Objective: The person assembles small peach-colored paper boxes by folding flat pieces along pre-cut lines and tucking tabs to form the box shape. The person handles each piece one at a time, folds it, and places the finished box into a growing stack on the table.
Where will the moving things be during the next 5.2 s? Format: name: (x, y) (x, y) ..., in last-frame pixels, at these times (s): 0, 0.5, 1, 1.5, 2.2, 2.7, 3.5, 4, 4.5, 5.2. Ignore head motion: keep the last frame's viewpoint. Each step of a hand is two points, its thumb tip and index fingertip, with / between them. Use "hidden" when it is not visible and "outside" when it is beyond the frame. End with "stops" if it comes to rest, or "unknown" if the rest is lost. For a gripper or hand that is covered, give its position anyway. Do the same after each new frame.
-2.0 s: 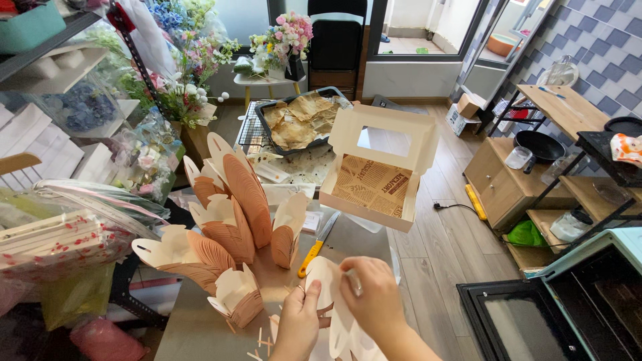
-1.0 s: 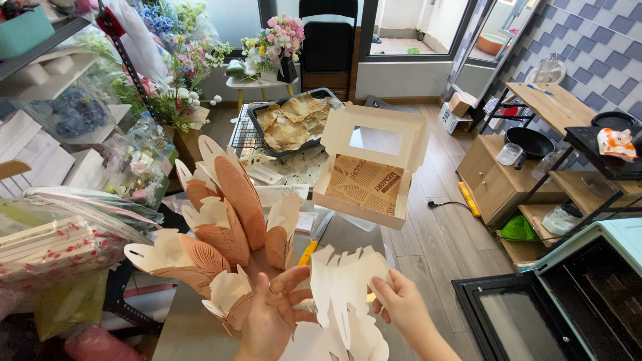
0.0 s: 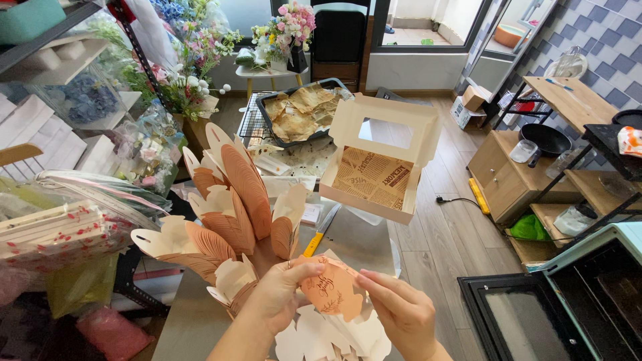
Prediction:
peach paper favor box: (331, 288) (332, 291) (329, 293) (332, 298) (321, 322) (325, 316) (325, 301) (283, 317) (262, 315) (226, 303)
left hand: (318, 268)/(326, 262) (323, 273)/(326, 260) (318, 276)/(321, 268) (322, 282)/(327, 276) (324, 301)/(312, 297) (323, 293)/(319, 290) (336, 317)/(319, 308) (281, 316)/(266, 312) (230, 312)/(220, 301) (256, 310)/(218, 286)
right hand: (370, 289)/(363, 276) (362, 285)/(362, 274) (360, 285)/(353, 273) (355, 291)/(348, 275) (328, 309)/(344, 295) (335, 297)/(356, 297) (334, 293)/(334, 287) (292, 310)/(281, 293) (256, 348)/(263, 280) (227, 295)/(191, 289)

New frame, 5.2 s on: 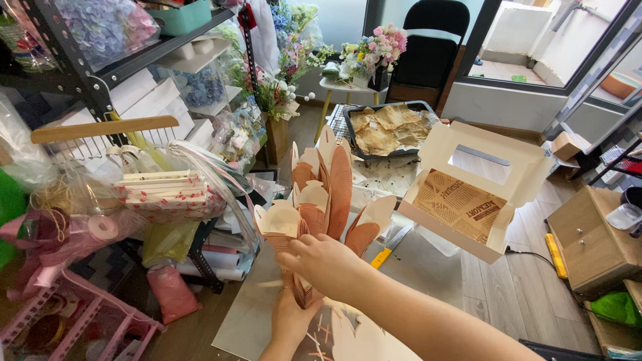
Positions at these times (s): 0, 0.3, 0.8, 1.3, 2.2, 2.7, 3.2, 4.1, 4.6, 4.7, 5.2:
peach paper favor box: (303, 281) (309, 274) (321, 271) stops
peach paper favor box: (369, 343) (369, 343) (379, 342) (413, 329) (412, 317) (434, 319) (443, 323) (396, 269) (395, 278) (412, 292) (406, 302)
left hand: (321, 297)/(290, 265) (318, 295)/(295, 268) (335, 340)/(328, 329) (391, 323)/(382, 303) (392, 306)/(393, 306) (401, 299)/(403, 298) (393, 302)/(408, 283) (387, 296)/(390, 286) (394, 305)/(400, 305) (403, 320)/(398, 314) (377, 280)/(382, 278)
right hand: (311, 273)/(283, 258) (321, 285)/(319, 279) outside/(433, 334) (434, 323)/(438, 297) (429, 296)/(429, 275) (428, 309)/(425, 295) (428, 300)/(421, 294) (430, 304)/(436, 300) (422, 308)/(425, 294) (429, 294)/(432, 278) (416, 298)/(424, 291)

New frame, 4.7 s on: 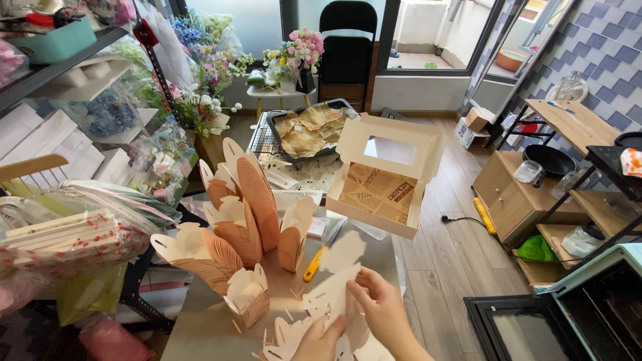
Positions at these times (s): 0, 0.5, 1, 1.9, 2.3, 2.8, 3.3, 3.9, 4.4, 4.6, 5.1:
peach paper favor box: (338, 291) (323, 305) (331, 312) (339, 318) (349, 325) (356, 307) (348, 292) (345, 296) (333, 313) (335, 328) (337, 330)
left hand: (342, 318)/(340, 313) (307, 287)/(315, 283) (321, 295)/(324, 293) (306, 295)/(318, 257) (332, 356)/(344, 338) (346, 299)/(342, 271) (333, 270)/(340, 260) (337, 278)/(341, 284) (334, 291)/(336, 282) (344, 314)/(344, 305) (346, 312)/(346, 307)
right hand: (355, 288)/(357, 271) (337, 297)/(343, 288) (338, 288)/(337, 273) (372, 288)/(368, 283) (364, 305)/(354, 293) (379, 289)/(375, 275) (382, 289)/(381, 278) (377, 293)/(381, 288) (372, 305)/(374, 281) (347, 306)/(354, 290) (351, 309)/(353, 301)

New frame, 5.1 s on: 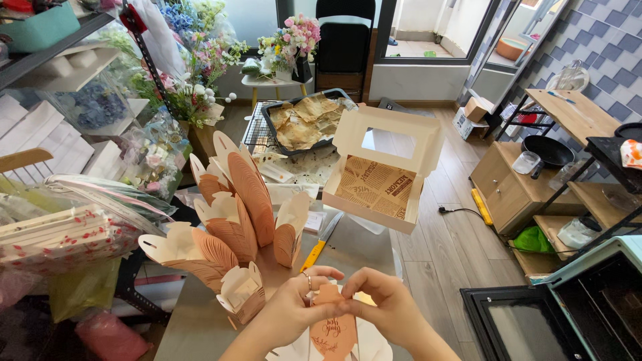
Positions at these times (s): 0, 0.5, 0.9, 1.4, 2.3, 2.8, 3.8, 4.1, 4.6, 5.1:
peach paper favor box: (332, 323) (332, 325) (338, 320) (338, 317) (274, 282) (223, 299) (246, 285) stops
flat peach paper box cutout: (351, 348) (351, 348) (351, 348) (351, 348) (351, 348) (351, 348) (303, 330) (323, 318) (363, 294) (349, 282)
left hand: (341, 309)/(341, 303) (340, 310)/(341, 305) (333, 304)/(323, 282) (334, 302)/(327, 291) (237, 315)/(219, 304) (254, 314)/(232, 302) (255, 320)/(216, 298) (300, 347)/(267, 317) (347, 310)/(353, 305) (335, 282)/(337, 270)
right hand: (346, 305)/(348, 297) (354, 295)/(353, 291) (358, 293)/(360, 292) (351, 291)/(341, 286) (274, 304)/(275, 246) (219, 306)/(196, 287) (334, 323)/(352, 292) (354, 299)/(351, 289) (369, 310)/(360, 287) (363, 305)/(355, 303)

